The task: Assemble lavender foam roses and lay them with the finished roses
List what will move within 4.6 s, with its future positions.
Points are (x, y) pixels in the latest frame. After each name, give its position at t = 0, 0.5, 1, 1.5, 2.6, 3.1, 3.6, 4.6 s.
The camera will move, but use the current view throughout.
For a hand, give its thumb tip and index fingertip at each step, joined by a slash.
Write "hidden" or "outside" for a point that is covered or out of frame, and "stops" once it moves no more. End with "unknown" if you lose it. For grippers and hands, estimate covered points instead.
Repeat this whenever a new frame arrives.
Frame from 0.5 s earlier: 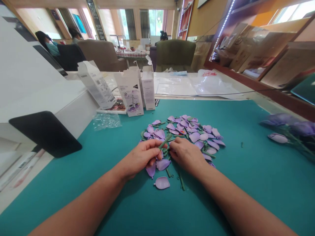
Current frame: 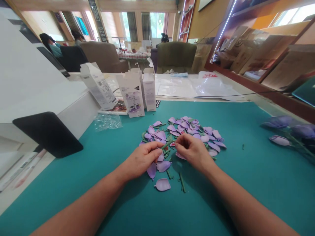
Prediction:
long green flower stem: (165, 146) (166, 147) (166, 150) (165, 152) (112, 167) (113, 165) (114, 167) (170, 143)
small green plastic piece: (176, 142) (175, 142) (171, 147) (167, 149) hidden hidden hidden hidden
small green plastic piece: hidden hidden hidden hidden hidden hidden (170, 127) (178, 141)
left hand: (164, 151)/(168, 149) (165, 152)/(169, 153) (165, 152)/(162, 162) (165, 153)/(161, 163) (157, 147)/(157, 153) (157, 148)/(158, 152) (157, 148)/(158, 152) (171, 147)/(171, 154)
right hand: (174, 145)/(175, 146) (176, 141)/(177, 142) (170, 146)/(172, 149) (168, 148)/(170, 152) (177, 131)/(174, 133) (168, 129)/(166, 131) (169, 129)/(168, 129) (180, 143)/(178, 140)

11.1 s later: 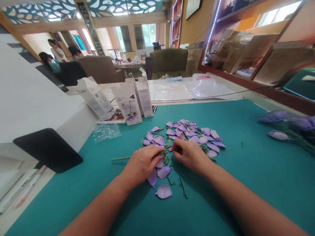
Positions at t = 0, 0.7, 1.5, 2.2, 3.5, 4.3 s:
long green flower stem: (123, 159) (122, 160) (122, 166) (120, 173) (108, 172) (109, 171)
small green plastic piece: (173, 149) (168, 151) (168, 153) (168, 154) hidden hidden
left hand: (161, 156)/(166, 151) (163, 155)/(166, 153) (164, 157)/(165, 159) (166, 157)/(165, 164) (153, 145)/(157, 142) (153, 147)/(158, 145)
right hand: (177, 152)/(174, 153) (173, 151)/(169, 153) (172, 153)/(169, 157) (171, 153)/(171, 158) (180, 158)/(172, 150) (168, 135)/(168, 138)

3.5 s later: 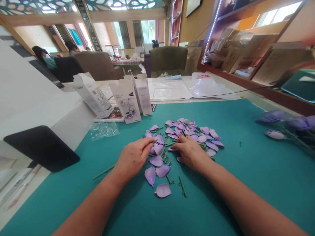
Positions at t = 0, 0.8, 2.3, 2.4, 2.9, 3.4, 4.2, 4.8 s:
long green flower stem: (106, 171) (107, 170) (114, 173) (114, 173) (113, 172) (113, 172) (111, 174) (97, 180)
left hand: (152, 144)/(156, 141) (152, 145)/(157, 144) (161, 153)/(167, 150) (161, 153)/(167, 149) (161, 154)/(165, 147) (160, 154)/(167, 145) (162, 152)/(161, 159) (151, 141)/(150, 149)
right hand: (179, 157)/(171, 149) (167, 134)/(167, 136) (166, 152)/(167, 148) (166, 153)/(166, 149) (164, 155)/(163, 150) (164, 154)/(164, 153) (163, 156)/(168, 153) (188, 139)/(185, 143)

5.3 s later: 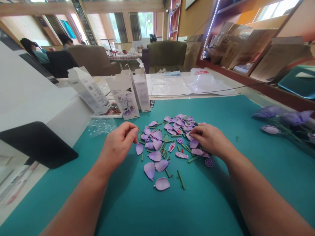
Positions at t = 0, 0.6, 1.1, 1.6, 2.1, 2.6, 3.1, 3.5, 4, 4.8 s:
long green flower stem: hidden hidden (91, 175) (101, 170) (111, 166) (112, 164) (112, 162) (110, 160) (105, 161) (98, 161)
small green plastic piece: hidden hidden hidden (170, 165) (167, 151) (165, 150) (164, 148) (164, 146) hidden hidden
left hand: (138, 129)/(138, 134) (135, 128)/(136, 133) (144, 133)/(144, 139) (153, 141)/(153, 148) (164, 153)/(164, 159) (163, 154)/(163, 157) (163, 150)/(162, 154) (161, 149)/(160, 155) (154, 143)/(153, 146) (149, 138)/(147, 141)
right hand: (191, 133)/(189, 138) (181, 154)/(179, 159) (174, 172)/(174, 176) (175, 165)/(173, 170) (169, 150)/(171, 153) (165, 152)/(168, 153) (163, 149)/(167, 153) (163, 145)/(165, 154) (196, 122)/(192, 123) (178, 141)/(176, 140)

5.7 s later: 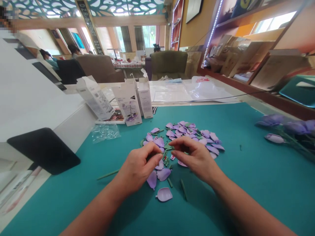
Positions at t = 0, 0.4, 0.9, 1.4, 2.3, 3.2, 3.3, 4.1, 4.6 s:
long green flower stem: (110, 174) (106, 185) (106, 185) hidden hidden (99, 179) (99, 180) (107, 169) (110, 166)
small green plastic piece: (170, 148) (167, 156) (166, 159) hidden hidden hidden hidden hidden hidden
left hand: (161, 155)/(161, 159) (165, 158)/(164, 162) (166, 160)/(164, 164) (166, 164)/(164, 168) (160, 154)/(157, 159) (158, 151)/(154, 158) (158, 151)/(154, 157) (161, 158)/(162, 160) (160, 160)/(162, 161)
right hand: (172, 152)/(170, 147) (169, 158)/(163, 154) (167, 161)/(161, 156) (163, 165)/(156, 161) (197, 130)/(192, 129) (182, 155)/(184, 159) (183, 156)/(184, 159) (170, 153)/(169, 150) (170, 154)/(171, 152)

